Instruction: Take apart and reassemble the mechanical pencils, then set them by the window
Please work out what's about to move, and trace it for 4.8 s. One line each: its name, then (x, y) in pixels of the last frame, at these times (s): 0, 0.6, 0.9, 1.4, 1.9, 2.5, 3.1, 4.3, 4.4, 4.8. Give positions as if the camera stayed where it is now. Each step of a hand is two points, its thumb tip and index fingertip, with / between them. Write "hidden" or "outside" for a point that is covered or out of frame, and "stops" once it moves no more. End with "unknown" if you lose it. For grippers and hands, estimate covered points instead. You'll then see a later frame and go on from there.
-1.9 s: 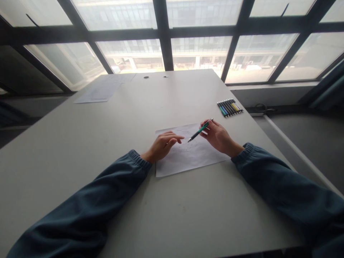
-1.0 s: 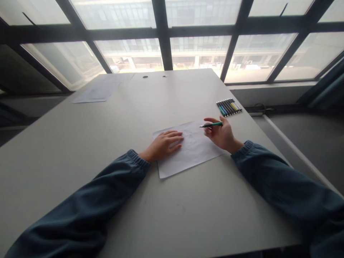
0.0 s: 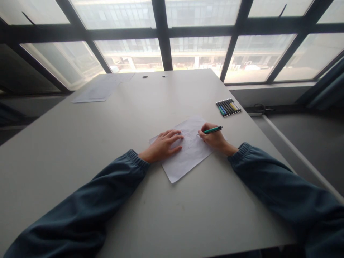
green mechanical pencil: (210, 131) (208, 131) (198, 139) (190, 132) (187, 130) (183, 130) (208, 112) (218, 111) (219, 111) (219, 108)
left hand: (181, 148)/(185, 139) (180, 147)/(184, 138) (182, 143)/(183, 139) (177, 136)/(176, 135) (173, 133)/(173, 131) (170, 130)/(170, 128) (170, 129)/(169, 123) (171, 129)/(173, 133) (171, 130)/(173, 134) (177, 137)/(178, 133)
right hand: (198, 131)/(203, 135) (202, 128)/(199, 128) (195, 140)/(194, 139) (205, 125)/(198, 128) (203, 126)/(200, 127) (200, 131)/(199, 131) (219, 117)/(219, 120) (222, 118)/(223, 119) (222, 118)/(223, 119) (216, 116)/(215, 116)

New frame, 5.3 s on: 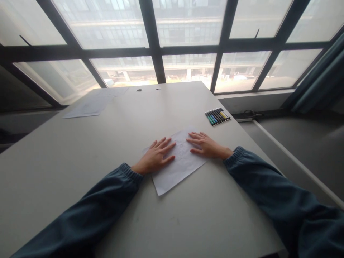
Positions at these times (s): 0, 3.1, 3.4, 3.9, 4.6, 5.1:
white sheet of paper with scribbles: (176, 159) (176, 159) (176, 159) (176, 159) (177, 165) (180, 166)
right hand: (191, 151)/(186, 140) outside (264, 191)/(257, 189) (188, 141)/(190, 135) (196, 125)/(197, 117) (213, 117)/(226, 105)

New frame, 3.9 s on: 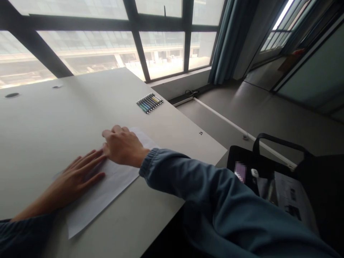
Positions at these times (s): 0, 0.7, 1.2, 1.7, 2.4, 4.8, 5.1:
white sheet of paper with scribbles: (106, 175) (108, 177) (112, 176) (111, 177) (112, 173) (84, 174) (84, 174)
bunch of colored mechanical pencils: (150, 103) (150, 103) (150, 103) (150, 108) (142, 113) (33, 175) outside
left hand: (102, 175)/(106, 155) (100, 175)/(107, 156) (101, 177)/(106, 157) (101, 179)/(105, 158) (101, 177)/(107, 158) (50, 159)/(49, 159) outside
right hand: (103, 146)/(105, 139) (117, 124)/(116, 114) (141, 108)/(152, 92) (141, 111)/(146, 91) (136, 119)/(136, 111) (54, 196)/(20, 194) (66, 182)/(48, 184)

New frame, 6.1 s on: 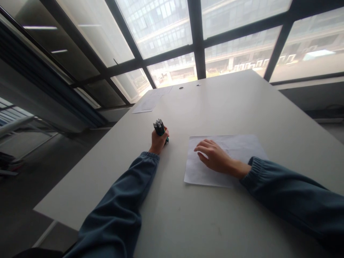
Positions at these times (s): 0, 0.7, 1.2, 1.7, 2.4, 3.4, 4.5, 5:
white sheet of paper with scribbles: (224, 161) (224, 161) (224, 161) (224, 161) (220, 156) (216, 151) stops
bunch of colored mechanical pencils: (161, 131) (146, 134) (148, 136) (150, 137) (151, 138) stops
black mechanical pencil: hidden hidden hidden hidden hidden (182, 134) (211, 137) (211, 138)
left hand: (169, 131)/(167, 130) (151, 138)/(150, 136) (153, 138)/(151, 136) unknown
right hand: (200, 154)/(195, 154) (199, 157)/(196, 158) (200, 157)/(197, 159) (199, 157)/(198, 159) (196, 161)/(193, 153) (199, 144)/(196, 141) (228, 138)/(228, 135) (228, 137)/(229, 136)

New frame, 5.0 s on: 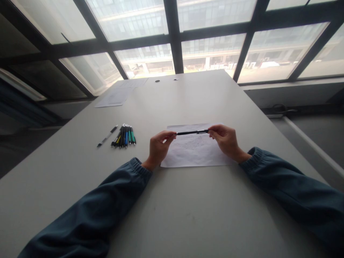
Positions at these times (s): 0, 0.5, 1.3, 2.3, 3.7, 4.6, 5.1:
left hand: (177, 136)/(176, 133) (176, 136)/(176, 133) (175, 135)/(175, 133) (175, 135)/(175, 134) (176, 135)/(176, 138) (176, 135)/(176, 140) (175, 135)/(175, 142)
right hand: (208, 131)/(209, 130) (208, 131)/(208, 131) (207, 132)/(207, 132) (208, 131)/(208, 133) (208, 130)/(209, 136) (208, 130)/(209, 137) (208, 131)/(210, 139)

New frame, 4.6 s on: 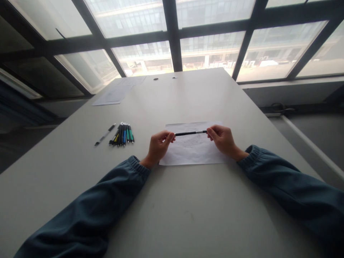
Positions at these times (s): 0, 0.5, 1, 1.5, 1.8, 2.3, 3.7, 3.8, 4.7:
right hand: (206, 129)/(208, 136) (207, 129)/(209, 138) (207, 129)/(210, 139) (207, 129)/(212, 140) (207, 129)/(213, 140) (208, 129)/(213, 141) (208, 129)/(213, 141) (208, 129)/(213, 142) (208, 127)/(210, 140)

